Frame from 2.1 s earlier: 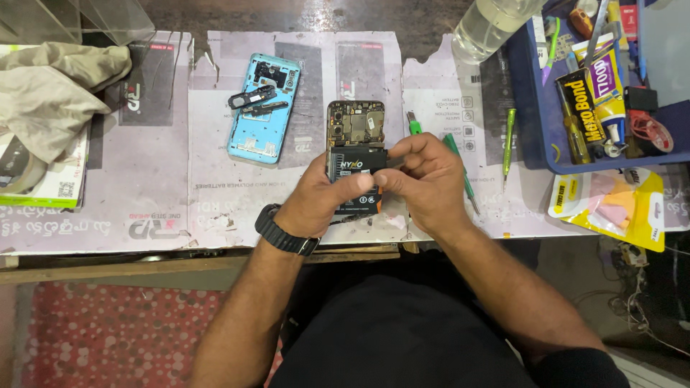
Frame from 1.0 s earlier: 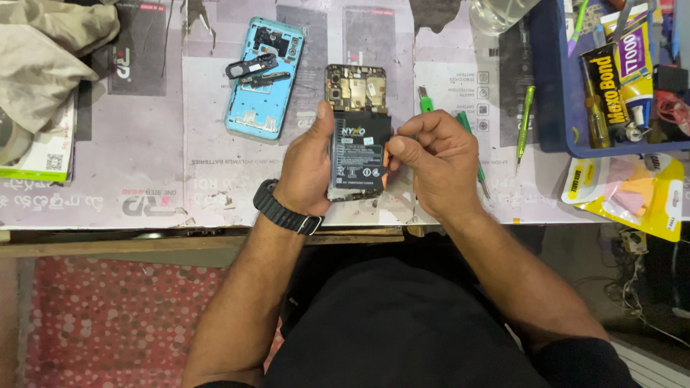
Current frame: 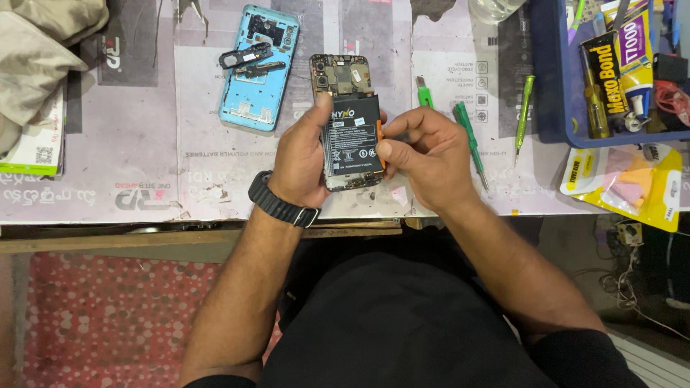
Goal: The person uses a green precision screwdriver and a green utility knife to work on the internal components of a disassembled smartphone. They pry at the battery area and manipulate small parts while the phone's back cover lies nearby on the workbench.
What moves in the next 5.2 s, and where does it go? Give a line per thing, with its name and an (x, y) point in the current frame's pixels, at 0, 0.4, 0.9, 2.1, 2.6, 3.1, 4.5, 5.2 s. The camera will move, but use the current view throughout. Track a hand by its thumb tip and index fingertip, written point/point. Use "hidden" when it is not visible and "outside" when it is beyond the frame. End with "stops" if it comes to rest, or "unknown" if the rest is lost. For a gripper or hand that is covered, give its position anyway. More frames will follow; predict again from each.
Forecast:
opened smartphone with exposed circuit board: (346, 122) (349, 125) (351, 127) (360, 132) (359, 133) (359, 131) (369, 127) (368, 127)
thin dark metal blade: hidden hidden hidden (384, 162) (385, 162) (385, 160) (409, 147) (432, 146)
left hand: (324, 95)/(373, 111) (342, 110)/(376, 113) (347, 113)/(369, 114) (354, 182)/(353, 140) (368, 180)/(354, 134) (364, 173)/(351, 125) (363, 168)/(354, 117) (353, 165)/(343, 111)
right hand: (375, 137)/(379, 122) (374, 132)/(373, 122) (383, 135)/(379, 121) (382, 149)/(375, 144) (382, 145)/(376, 141) (385, 146)/(377, 143) (406, 151)/(407, 143) (429, 158)/(436, 141)

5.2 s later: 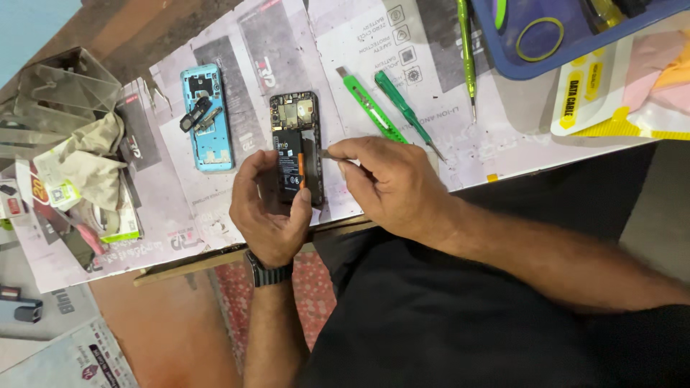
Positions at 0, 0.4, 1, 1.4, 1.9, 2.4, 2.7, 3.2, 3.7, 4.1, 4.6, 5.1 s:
opened smartphone with exposed circuit board: (296, 148) (300, 151) (299, 151) (289, 159) (277, 169) (274, 169) (274, 169) (275, 166) (278, 167) (277, 164) (275, 164) (271, 165)
black phone battery with orange tab: (289, 161) (288, 164) (288, 164) (283, 168) (276, 178) (272, 177) (272, 176) (274, 174) (275, 173) (275, 172) (273, 174) (269, 174)
thin dark metal blade: (336, 154) (349, 141) (351, 142) (333, 152) (270, 114) (263, 122) (267, 121) (282, 120) (298, 120) (312, 119) (308, 71) (311, 75)
dark green precision screwdriver: (408, 113) (408, 113) (408, 113) (408, 113) (408, 113) (408, 113) (408, 113) (408, 113) (408, 113) (408, 113) (408, 113) (368, 89)
left hand: (301, 189)/(258, 152) (300, 191)/(252, 151) (298, 192)/(251, 152) (298, 195)/(244, 159) (297, 201)/(240, 168) (295, 198)/(239, 166) (295, 198)/(234, 165) stops
right hand: (343, 166)/(336, 149) (359, 157)/(352, 137) (363, 160)/(355, 140) (350, 163)/(341, 147) (287, 101)/(273, 99) (263, 132)/(249, 105) (269, 129)/(252, 103) (278, 127)/(250, 109) (281, 130)/(263, 111) (332, 112)/(331, 100) (320, 61)/(316, 45) (364, 123)/(376, 102)

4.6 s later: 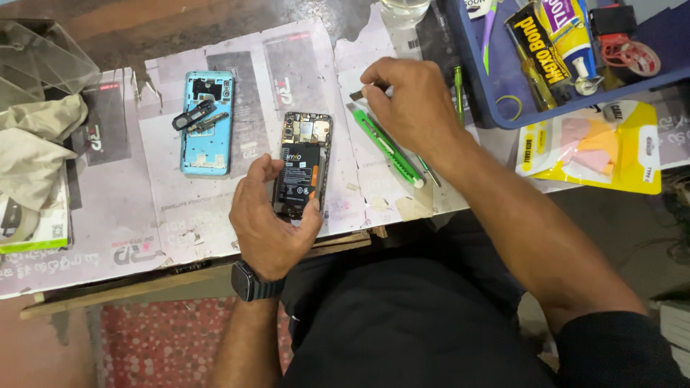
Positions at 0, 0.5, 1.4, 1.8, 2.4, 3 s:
dark green precision screwdriver: (420, 162) (396, 123) (375, 148) (371, 149) (362, 181) (356, 197)
right hand: (367, 89)/(367, 76) (389, 149)/(402, 135) (371, 153)/(370, 140) (369, 154)/(364, 144) (360, 184)/(358, 178) (356, 201)/(354, 194)

